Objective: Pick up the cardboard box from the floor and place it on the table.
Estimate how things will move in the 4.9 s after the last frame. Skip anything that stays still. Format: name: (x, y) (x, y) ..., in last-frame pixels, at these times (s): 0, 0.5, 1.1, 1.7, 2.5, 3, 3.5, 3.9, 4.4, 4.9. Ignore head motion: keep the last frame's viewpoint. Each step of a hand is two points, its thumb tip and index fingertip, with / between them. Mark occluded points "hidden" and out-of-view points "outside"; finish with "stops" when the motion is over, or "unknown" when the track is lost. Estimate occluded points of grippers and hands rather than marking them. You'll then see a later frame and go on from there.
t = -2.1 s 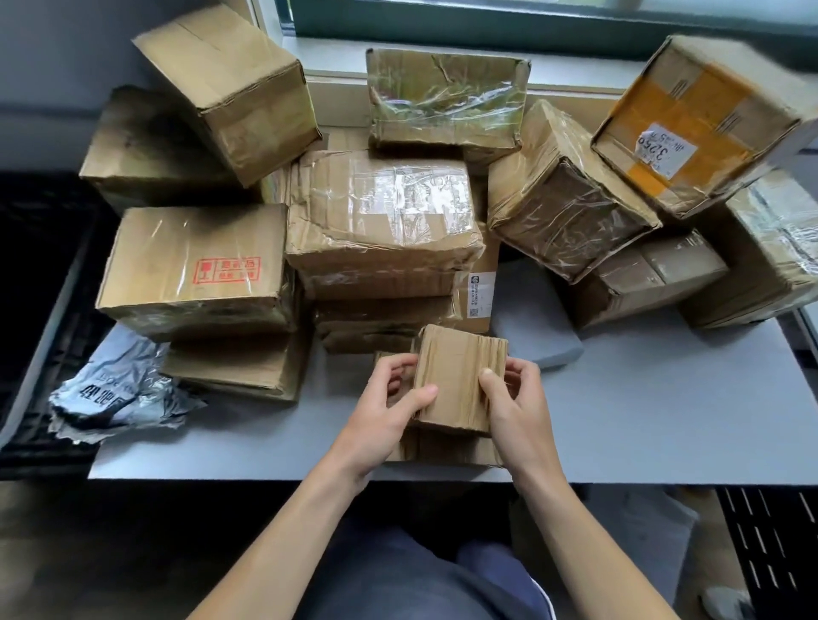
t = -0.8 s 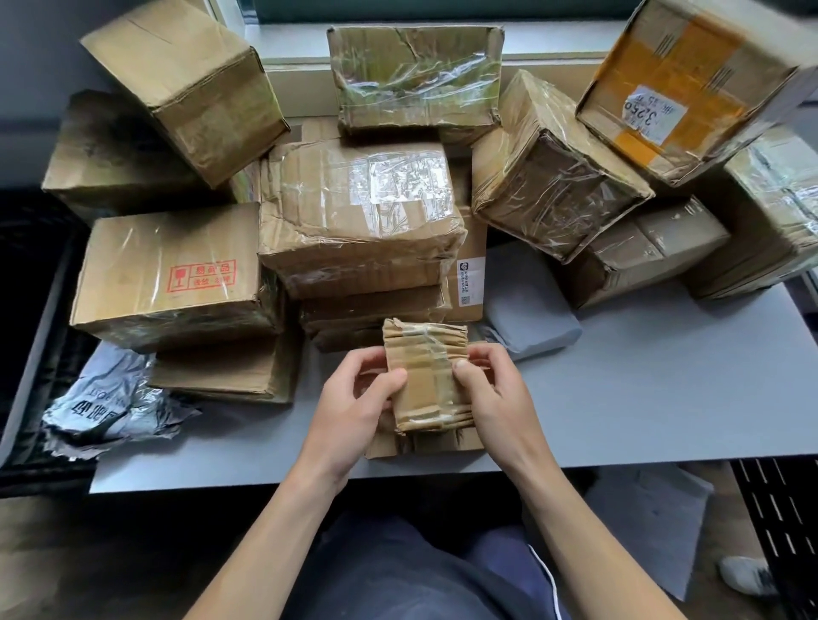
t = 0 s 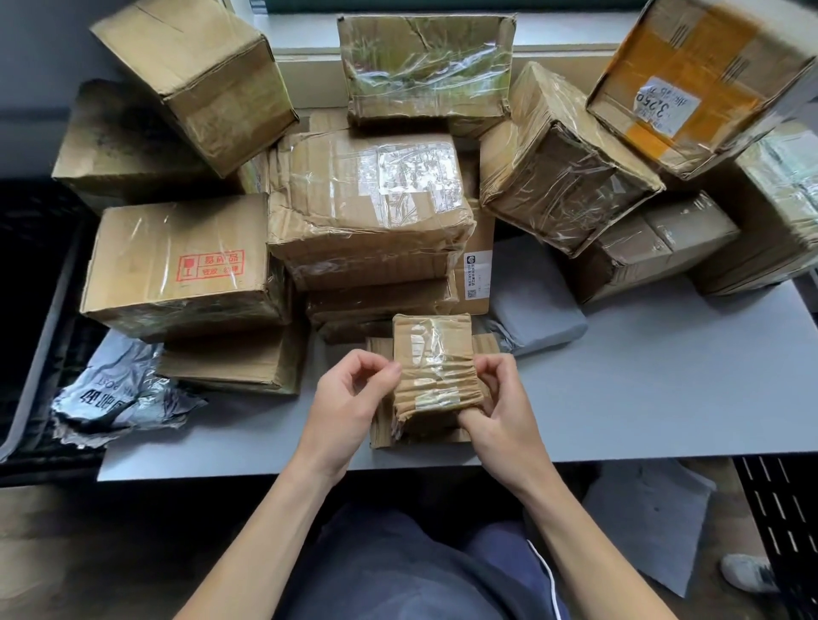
small square cardboard box with white label: (435, 373) (434, 383) (447, 407) (444, 409) (441, 403) (445, 400) (437, 399) (429, 405) (420, 411) (327, 508)
left hand: (403, 359)/(397, 370) (401, 358)/(397, 358) (423, 388)/(387, 410) (428, 350)/(423, 370) (415, 338)/(421, 358) (423, 331)/(428, 352) (421, 332)/(423, 352) (414, 336)/(417, 359) (373, 339)/(401, 355) (235, 465)/(281, 448)
right hand: (453, 406)/(465, 377) (466, 343)/(450, 356) (474, 332)/(456, 350) (455, 341)/(457, 360) (432, 351)/(434, 348) (441, 349)/(441, 345) (438, 352)/(437, 345) (432, 356)/(433, 351) (437, 345)/(434, 366) (329, 426)/(331, 443)

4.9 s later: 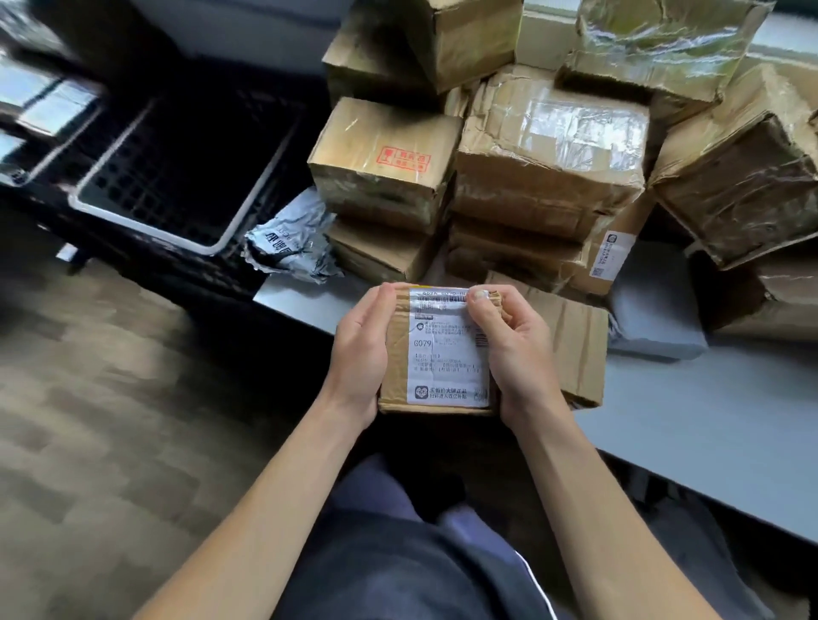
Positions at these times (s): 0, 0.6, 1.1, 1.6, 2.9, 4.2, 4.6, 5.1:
small square cardboard box with white label: (438, 349) (138, 289) outside outside (11, 147) (34, 163) (24, 158) (39, 162)
left hand: (390, 288)/(419, 297) (88, 245)/(117, 246) outside outside (7, 133)/(21, 133) (40, 157)/(42, 148) (31, 148)/(39, 145) (32, 149)/(36, 143)
right hand: (465, 290)/(463, 302) (151, 229)/(138, 240) outside outside (7, 144)/(31, 113) (36, 176)/(37, 117) (20, 163)/(23, 108) (17, 167)/(39, 161)

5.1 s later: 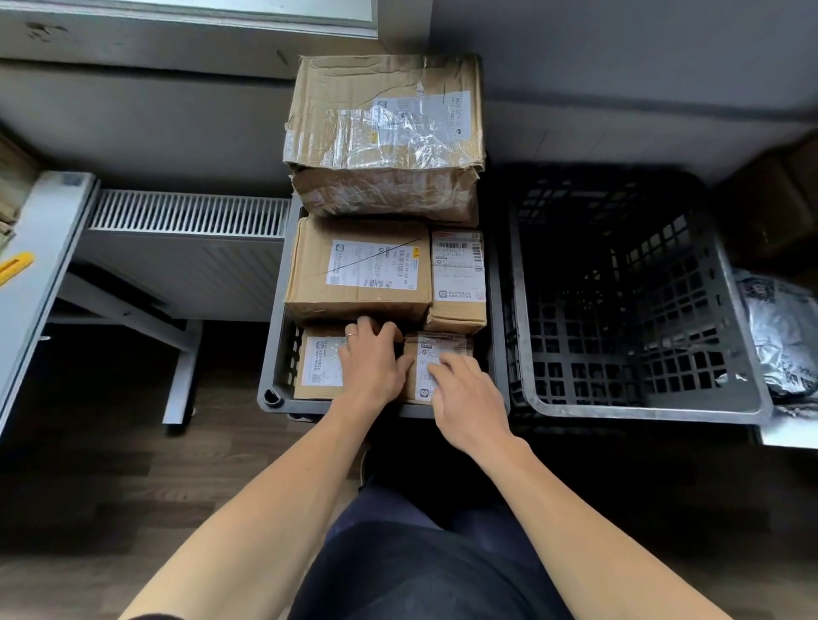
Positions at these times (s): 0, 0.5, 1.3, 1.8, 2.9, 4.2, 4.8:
left hand: (411, 348)/(394, 334) (400, 356)/(383, 342) (648, 379)/(647, 371) outside outside outside outside
right hand: (439, 384)/(432, 362) (434, 387)/(428, 368) (672, 382)/(660, 357) outside outside outside outside

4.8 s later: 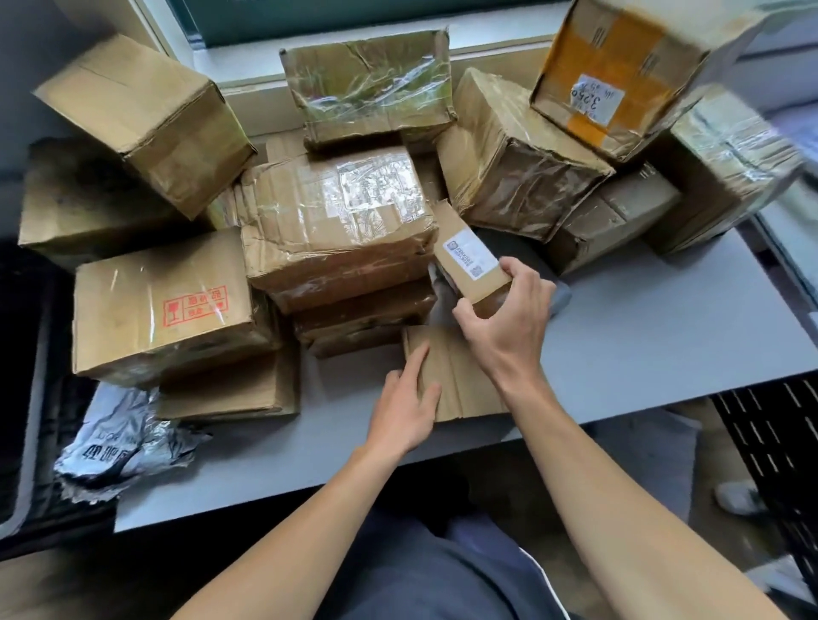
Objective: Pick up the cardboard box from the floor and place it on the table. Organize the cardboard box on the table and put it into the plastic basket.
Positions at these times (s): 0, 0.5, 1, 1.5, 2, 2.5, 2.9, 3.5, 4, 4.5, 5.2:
slim cardboard box with blue-and-white barcode label: (468, 260) (521, 318) (516, 337) (472, 374) (400, 404) (327, 456) (328, 444) stops
cardboard box with orange tape: (633, 70) (633, 70) (633, 70) (633, 70) (633, 70) (633, 70) (633, 70) (633, 70) (633, 70) outside outside
plain cardboard box with creased top: (455, 373) (496, 374) (497, 358) stops
left hand: (435, 378)/(426, 338) (481, 378)/(468, 345) (446, 371)/(428, 361) (380, 353)/(407, 358) (338, 395)/(333, 404) (283, 471)/(283, 457) (279, 496)/(270, 469) outside outside outside outside
right hand: (465, 299)/(501, 263) (563, 297)/(591, 268) (591, 323)/(583, 312) (545, 341)/(526, 337) (469, 369)/(475, 363) (370, 473)/(377, 436) (375, 464)/(397, 426) outside outside outside outside

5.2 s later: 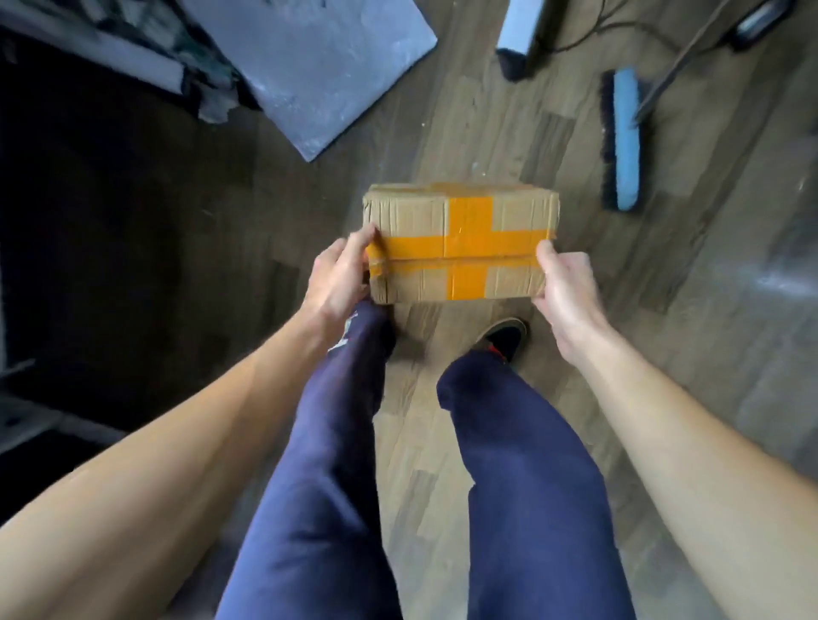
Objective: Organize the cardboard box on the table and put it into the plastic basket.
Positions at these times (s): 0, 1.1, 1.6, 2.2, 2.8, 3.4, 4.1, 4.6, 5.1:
cardboard box with orange tape: (461, 243) outside outside outside stops

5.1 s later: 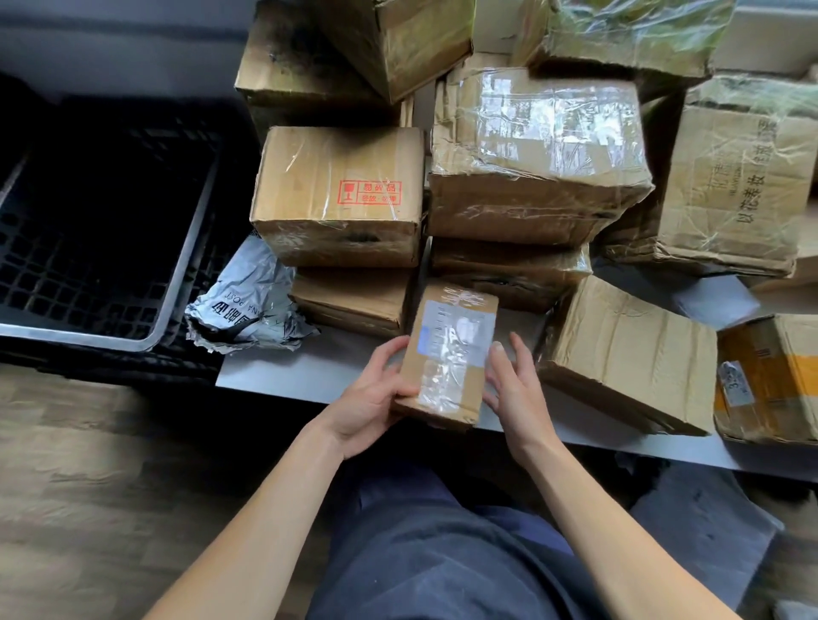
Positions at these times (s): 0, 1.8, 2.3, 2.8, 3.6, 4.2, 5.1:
slim cardboard box with blue-and-white barcode label: (447, 354) (420, 370) (410, 357) (376, 350) outside outside outside
left hand: (420, 393)/(420, 346) (377, 353)/(365, 345) (339, 330)/(328, 317) (282, 320)/(276, 306) outside outside outside
right hand: (488, 347)/(505, 331) (465, 376)/(475, 368) (474, 365)/(488, 356) (450, 350)/(465, 335) outside outside outside

